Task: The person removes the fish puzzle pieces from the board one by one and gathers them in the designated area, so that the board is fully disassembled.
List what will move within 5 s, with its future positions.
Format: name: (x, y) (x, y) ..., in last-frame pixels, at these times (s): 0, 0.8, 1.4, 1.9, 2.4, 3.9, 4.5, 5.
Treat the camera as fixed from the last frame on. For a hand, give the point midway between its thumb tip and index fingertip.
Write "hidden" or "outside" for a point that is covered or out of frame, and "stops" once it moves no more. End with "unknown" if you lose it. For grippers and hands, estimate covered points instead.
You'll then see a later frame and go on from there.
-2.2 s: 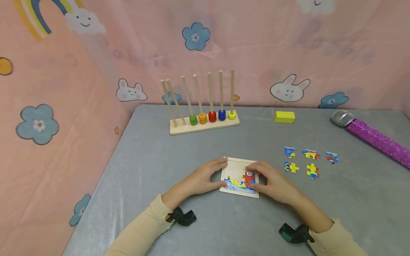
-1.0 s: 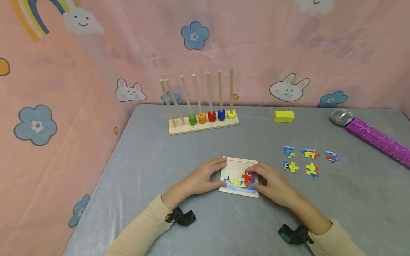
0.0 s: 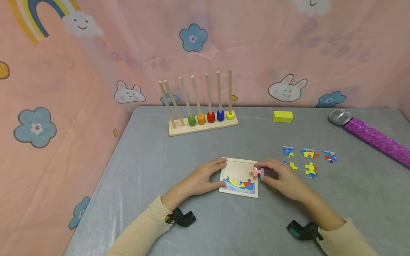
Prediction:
red fish tail puzzle piece: (258, 172) (325, 170) (332, 172) stops
right hand: (263, 171) (326, 169) (335, 171) (336, 171) (337, 170) (281, 169) (243, 174) (234, 181)

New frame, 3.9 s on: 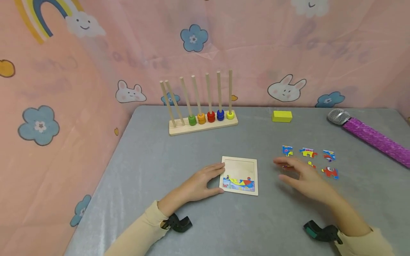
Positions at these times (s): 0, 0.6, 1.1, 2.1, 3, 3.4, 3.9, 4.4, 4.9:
light blue corner puzzle piece with yellow patch: (227, 182) (227, 182) (227, 182) (228, 181) (240, 178) (268, 178) (287, 180) stops
right hand: (280, 168) (242, 173) (233, 179) (234, 181) (246, 177) (272, 177) (291, 179) stops

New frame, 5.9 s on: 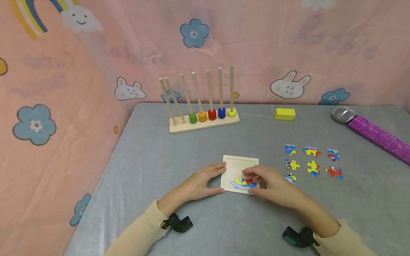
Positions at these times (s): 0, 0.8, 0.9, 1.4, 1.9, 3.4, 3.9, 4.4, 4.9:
yellow and blue fish belly puzzle piece: (240, 183) (240, 184) (240, 184) (240, 183) (241, 183) (316, 186) stops
right hand: (250, 182) (242, 186) (243, 186) (242, 185) (244, 182) (319, 185) (320, 185) (322, 181) (291, 177)

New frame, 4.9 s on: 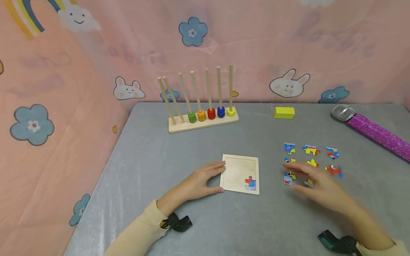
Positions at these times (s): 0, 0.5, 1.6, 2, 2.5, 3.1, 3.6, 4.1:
blue corner puzzle piece with red tab: (250, 184) (250, 184) (250, 184) (250, 183) (250, 183) (272, 175) (318, 179) (340, 187)
right hand: (290, 176) (259, 178) (256, 184) (254, 183) (256, 181) (276, 173) (322, 177) (344, 185)

